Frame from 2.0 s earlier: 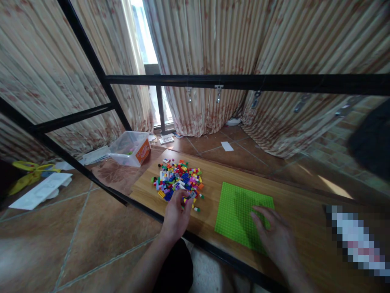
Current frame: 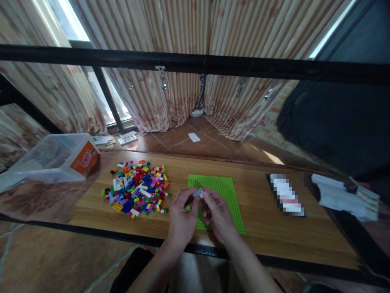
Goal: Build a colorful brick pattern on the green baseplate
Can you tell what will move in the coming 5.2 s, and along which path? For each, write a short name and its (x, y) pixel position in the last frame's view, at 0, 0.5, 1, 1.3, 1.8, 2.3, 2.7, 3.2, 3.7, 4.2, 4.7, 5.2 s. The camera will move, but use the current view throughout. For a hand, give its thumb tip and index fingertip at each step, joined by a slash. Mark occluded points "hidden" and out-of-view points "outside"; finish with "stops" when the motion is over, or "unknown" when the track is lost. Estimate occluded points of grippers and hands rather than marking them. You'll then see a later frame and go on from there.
gray flat brick: (200, 194) (188, 192) (175, 188) (177, 193) (181, 199) (191, 193) (201, 186) (221, 197) (226, 201) (228, 193) (229, 198) (220, 198)
gray flat brick: (197, 193) (185, 190) (173, 188) (164, 186) (153, 189) (156, 191) stops
blue flat brick: hidden hidden hidden hidden hidden hidden hidden (189, 188) (205, 192) (209, 193) (216, 194) (210, 194)
green baseplate: (213, 202) (213, 202) (213, 202) (213, 202) (213, 202) (213, 202) (213, 202) (218, 209) stops
left hand: (199, 199)/(200, 192) (184, 193)/(186, 191) (172, 191)/(175, 191) (162, 187)/(164, 187) (156, 184)/(161, 184) (145, 181)/(146, 175) (146, 181)/(146, 179) (186, 184)/(188, 196) (201, 189)/(204, 197) (208, 187)/(207, 195) (208, 187)/(210, 195) (200, 192)/(203, 193)
right hand: (205, 192)/(202, 194) (190, 188)/(186, 190) (175, 189)/(172, 190) (172, 193)/(169, 194) (174, 199)/(174, 190) (190, 194)/(190, 187) (198, 188)/(200, 185) (220, 199)/(217, 197) (226, 200)/(223, 199) (229, 193)/(227, 190) (217, 195)/(216, 194) (211, 197)/(210, 192)

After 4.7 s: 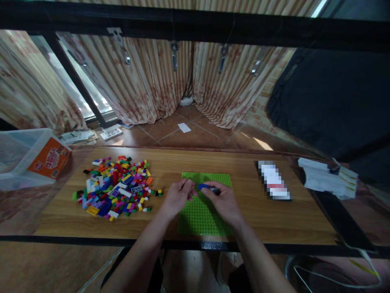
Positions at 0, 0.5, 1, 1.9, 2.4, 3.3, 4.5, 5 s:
gray flat brick: (215, 190) (207, 191) hidden hidden hidden (216, 188) (213, 185) (212, 185)
blue flat brick: (202, 187) (196, 187) stops
left hand: (192, 181)/(195, 189) (185, 186)/(189, 186) (187, 186)/(192, 188) (191, 187)/(193, 189) (191, 186)/(192, 189) (190, 186)/(192, 186) (195, 190)/(196, 188) (161, 179)/(159, 177)
right hand: (203, 189)/(202, 187) (198, 191)/(196, 185) (198, 190)/(195, 186) (198, 189)/(194, 188) (198, 188)/(193, 187) (213, 190)/(209, 180) (212, 182)/(212, 179) (211, 184)/(211, 181)

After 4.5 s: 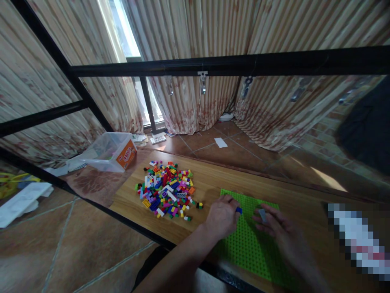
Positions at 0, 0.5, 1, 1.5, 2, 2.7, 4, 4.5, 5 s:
gray flat brick: (262, 215) (260, 215) (257, 217) (252, 220) (249, 221) (243, 229) stops
small orange brick: (191, 190) hidden hidden hidden (204, 187) (234, 205) (244, 210) stops
left hand: (239, 214)/(240, 212) (204, 191)/(203, 188) (191, 194)/(192, 190) (189, 193)/(192, 190) (203, 190)/(209, 182) (230, 208)/(239, 201) (235, 213)/(245, 207) (233, 218)/(241, 210) (237, 221)/(242, 211)
right hand: (264, 212)/(260, 207) (262, 213)/(258, 209) (259, 215)/(254, 211) (254, 216)/(251, 215) (251, 217)/(248, 217) (246, 223)/(243, 218) (248, 213)/(243, 210) stops

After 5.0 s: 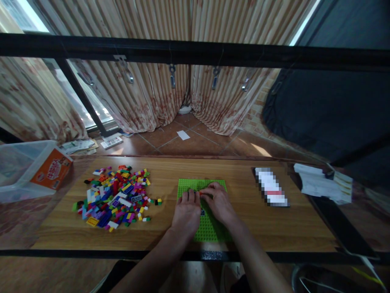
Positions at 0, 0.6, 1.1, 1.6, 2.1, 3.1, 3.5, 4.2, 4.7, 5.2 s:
gray flat brick: (202, 212) (202, 212) (202, 212) (210, 197) (215, 193) (212, 196) (208, 193) stops
left hand: (194, 205)/(198, 194) (191, 205)/(198, 195) (182, 201)/(194, 188) (190, 192)/(195, 183) (195, 195)/(200, 189) (189, 194)/(197, 188) (192, 196)/(200, 190) (200, 203)/(207, 195) stops
right hand: (202, 195)/(198, 193) (202, 195)/(198, 193) (200, 220)/(198, 207) (210, 200)/(206, 199) (218, 189)/(214, 191) (213, 198)/(209, 194) (209, 196)/(205, 193) stops

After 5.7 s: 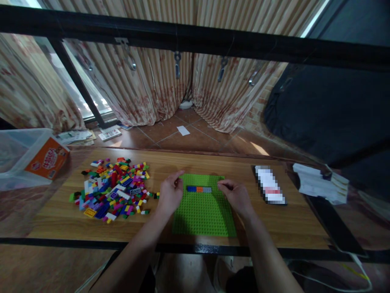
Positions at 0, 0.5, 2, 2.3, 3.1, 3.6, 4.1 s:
gray flat brick: (135, 191) (135, 191) (134, 192) (160, 180) (200, 189) (192, 193) (191, 193)
left hand: (181, 180)/(186, 173) (189, 188)/(193, 190) (130, 196)/(137, 195) (159, 184)/(164, 181) (183, 189)/(186, 188) (182, 192)/(186, 191) (183, 192)/(188, 192)
right hand: (218, 185)/(216, 186) (211, 188)/(208, 189) (205, 188)/(205, 186) (209, 185)/(207, 182) (199, 194)/(198, 186) (192, 198)/(191, 190) (192, 198)/(192, 186)

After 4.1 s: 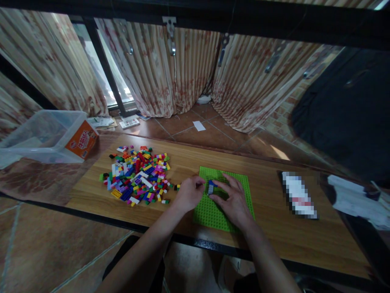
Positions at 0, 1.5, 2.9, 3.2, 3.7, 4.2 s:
left hand: (203, 187)/(208, 187) (207, 186)/(209, 189) (211, 188)/(206, 183) (211, 188)/(206, 185) (214, 189)/(209, 177) (221, 202)/(212, 183)
right hand: (212, 194)/(212, 183) (212, 194)/(210, 187) (237, 189)/(227, 181) stops

